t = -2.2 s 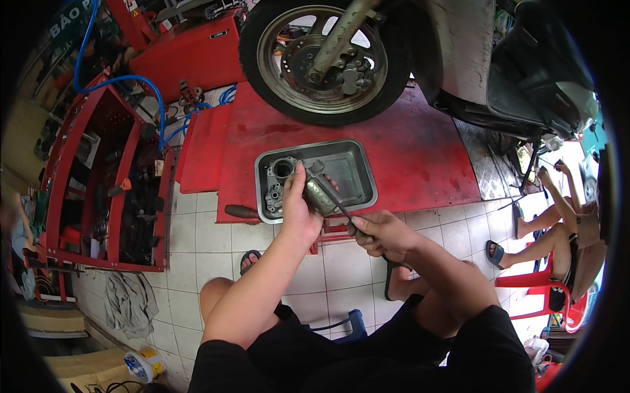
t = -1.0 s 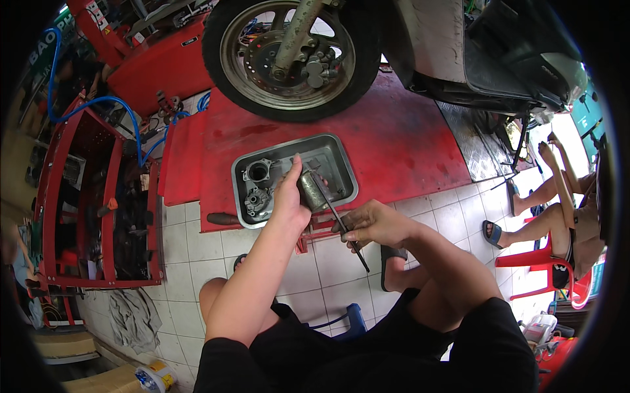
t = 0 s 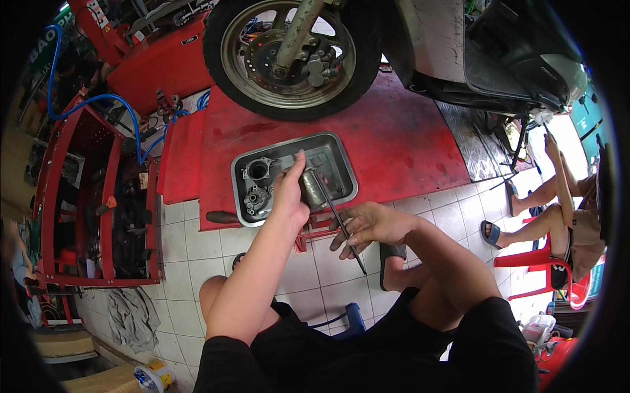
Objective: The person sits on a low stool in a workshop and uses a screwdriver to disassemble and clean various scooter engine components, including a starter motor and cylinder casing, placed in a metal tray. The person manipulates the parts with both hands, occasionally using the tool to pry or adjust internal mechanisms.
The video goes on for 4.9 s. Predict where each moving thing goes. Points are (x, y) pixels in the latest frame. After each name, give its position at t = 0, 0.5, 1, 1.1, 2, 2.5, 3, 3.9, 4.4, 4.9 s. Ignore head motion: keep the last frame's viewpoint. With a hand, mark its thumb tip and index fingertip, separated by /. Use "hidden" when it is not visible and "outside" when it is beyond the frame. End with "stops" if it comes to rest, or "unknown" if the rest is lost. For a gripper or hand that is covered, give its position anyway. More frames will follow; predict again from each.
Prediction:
long thin metal screwdriver tool: (340, 222) (341, 221) (339, 221) (338, 223) (342, 223) (344, 224) (343, 223) (347, 219) (352, 219) (368, 208)
right hand: (346, 241)/(332, 229) (346, 239)/(337, 237) (348, 243)/(334, 229) (348, 244)/(335, 229) (347, 240)/(337, 228) (350, 241)/(339, 225) (347, 238)/(340, 226) (346, 226)/(339, 222) (348, 226)/(347, 217) (362, 209)/(361, 204)

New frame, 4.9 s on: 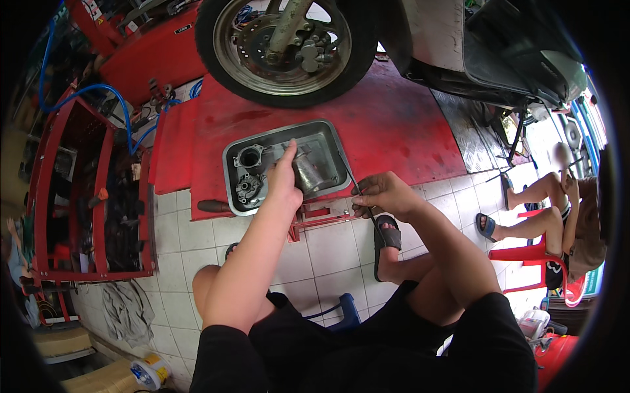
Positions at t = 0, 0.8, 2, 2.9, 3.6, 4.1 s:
long thin metal screwdriver tool: (362, 197) (335, 147) (338, 147) (333, 147) (336, 150) (325, 148)
cylindrical starter motor housing: (307, 175) (252, 201) (261, 197) (257, 198) (258, 195) (254, 199)
starter motor end cap: (301, 153) (240, 176) (250, 172) (247, 173) stops
left hand: (293, 140)/(296, 148) (225, 164)/(245, 168) (242, 161)/(252, 169) (238, 162)/(251, 170) stops
right hand: (357, 198)/(356, 193) (340, 157)/(337, 153) (334, 154)/(334, 152) (333, 156)/(331, 152) (335, 156)/(335, 154) (323, 155)/(323, 152)

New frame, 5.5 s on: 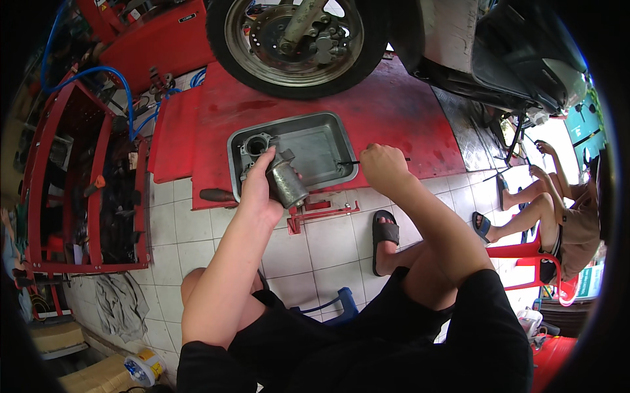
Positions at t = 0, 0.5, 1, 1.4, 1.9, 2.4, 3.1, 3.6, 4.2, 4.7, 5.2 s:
long thin metal screwdriver tool: (374, 161) (368, 157) (366, 148) (372, 160) (379, 159) (361, 159) (334, 179) (341, 176) (361, 223) (341, 212) (375, 189)
cylindrical starter motor housing: (287, 186) (290, 185) (289, 184) (286, 185) (288, 186) (288, 182) (314, 180) (317, 178) (329, 187) (309, 184) (364, 150)
starter motor end cap: (281, 160) (283, 160) (282, 159) (280, 160) (281, 161) (280, 155) (286, 163) (279, 163) (309, 168) (278, 163) (269, 148)
left hand: (274, 147)/(283, 155) (277, 147)/(286, 154) (275, 146)/(283, 154) (273, 146)/(281, 154) (272, 148)/(282, 156) (267, 145)/(281, 152) (312, 158)/(298, 155) (308, 158)/(299, 155) (308, 197)/(318, 148) (263, 183)/(274, 147) (244, 145)/(266, 131)
right hand: (371, 166)/(370, 165) (367, 163)/(364, 161) (363, 155)/(362, 153) (371, 166)/(370, 164) (377, 166)/(374, 162) (359, 166)/(365, 154) (313, 200)/(333, 194) (323, 200)/(332, 180) (359, 204)/(353, 183) (342, 214)/(345, 174) (371, 165)/(377, 150)

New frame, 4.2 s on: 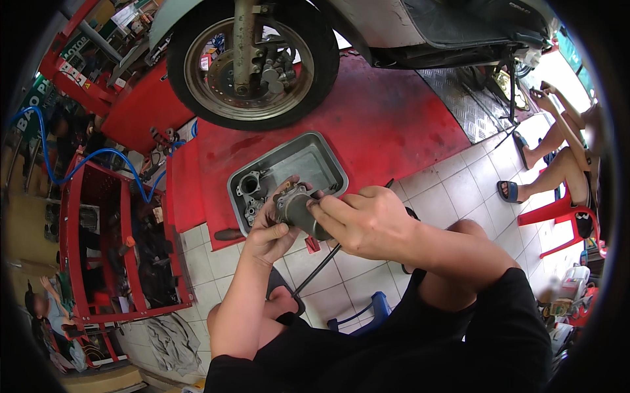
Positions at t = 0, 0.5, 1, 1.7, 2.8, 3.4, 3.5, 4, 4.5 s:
long thin metal screwdriver tool: (343, 243) (322, 236) (356, 204) (394, 164) (444, 129) (427, 131) (424, 135) (367, 200) (347, 211)
cylindrical starter motor housing: (307, 214) (294, 214) (333, 169) (368, 142) (415, 107) (393, 119) (388, 126) (329, 216) (311, 217)
starter motor end cap: (287, 200) (266, 199) (256, 188) (292, 180) (293, 152) (310, 155) stops
starter motor armature with shaft: hidden hidden hidden (346, 127) (394, 80) (368, 101) (360, 111) (299, 221) (295, 211)
left hand: (287, 229)/(296, 177) (253, 223)/(263, 183) (231, 192)/(250, 172) (274, 173)/(288, 162) (304, 159)/(286, 145) (316, 179)/(294, 154) (330, 198)/(309, 171) (343, 243)/(322, 188) (323, 228)/(312, 181)
right hand: (338, 224)/(326, 207) (326, 237)/(317, 200) (342, 184)/(352, 163) (386, 135)/(378, 153) (433, 107)/(418, 126) (408, 113)/(403, 137) (403, 121)/(399, 144) (343, 204)/(347, 219) (333, 208)/(331, 221)

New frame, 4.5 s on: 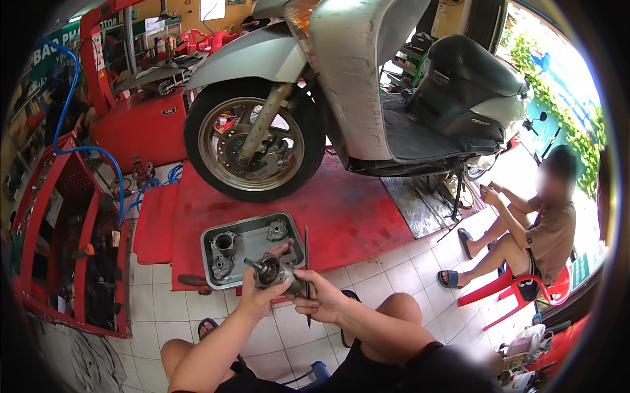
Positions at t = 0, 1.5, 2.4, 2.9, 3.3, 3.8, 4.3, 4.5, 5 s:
long thin metal screwdriver tool: (307, 276) (295, 265) (295, 301) (294, 345) (301, 350) (301, 349) (308, 332) (316, 333) (303, 339)
cylindrical starter motor housing: (279, 276) (237, 255) (280, 299) (283, 340) (290, 343) (291, 343) (291, 330) (294, 336) (288, 342)
starter motor armature with shaft: (267, 269) (239, 251) (290, 297) (290, 339) (297, 341) (298, 339) (301, 325) (306, 329) (299, 334)
left hand: (290, 284)/(285, 248) (259, 253)/(250, 246) (295, 304)/(292, 281) (299, 352)/(295, 332) (300, 355)/(294, 340) (303, 360)/(297, 341) (303, 354)/(304, 341) (301, 358)/(305, 344) (293, 356)/(303, 347)
right hand: (297, 272)/(293, 283) (300, 273)/(293, 266) (288, 310)/(302, 293) (294, 349)/(307, 333) (304, 353)/(310, 337) (306, 352)/(311, 336) (304, 337)/(307, 327) (306, 340)/(309, 330) (304, 346)/(313, 328)

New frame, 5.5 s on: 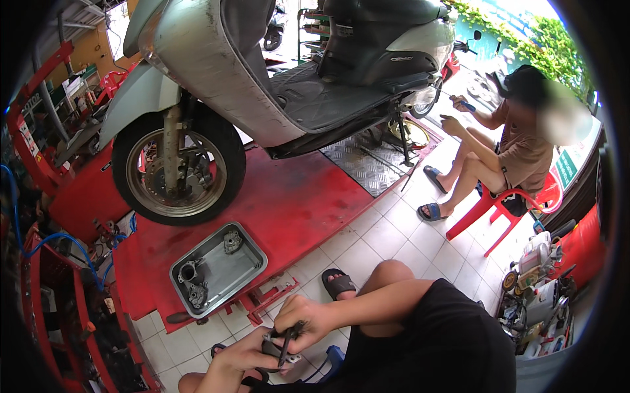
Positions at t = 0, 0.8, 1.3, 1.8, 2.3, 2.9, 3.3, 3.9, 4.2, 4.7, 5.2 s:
long thin metal screwdriver tool: (288, 336) (283, 327) (273, 326) (277, 311) (271, 311) (340, 195) (300, 207) (251, 247) (243, 247) (247, 255) (243, 261)
cylindrical starter motor housing: (275, 350) (274, 338) (270, 341) (268, 332) (266, 335) (236, 324) (230, 286) (225, 272) stops
starter motor armature with shaft: (280, 336) (275, 328) (275, 327) (272, 320) (269, 319) (315, 219) (279, 230) (240, 261) (240, 262) (236, 270) hidden
left hand: (280, 366)/(289, 357) (280, 351)/(293, 333) (272, 347)/(277, 334) (279, 338)/(283, 327) (274, 344)/(277, 324) (245, 317)/(247, 315) (239, 281)/(230, 274) (228, 260)/(225, 261) (230, 261)/(223, 261) (232, 275)/(217, 274) (234, 274)/(216, 271)
right hand: (278, 342)/(296, 332) (282, 336)/(294, 319) (273, 332)/(284, 327) (268, 319)/(277, 318) (265, 317)/(275, 318) (333, 190)/(330, 204) (283, 206)/(287, 223) (241, 248)/(256, 249) (236, 251)/(248, 247) (247, 261)/(252, 260) (244, 268)/(249, 262)

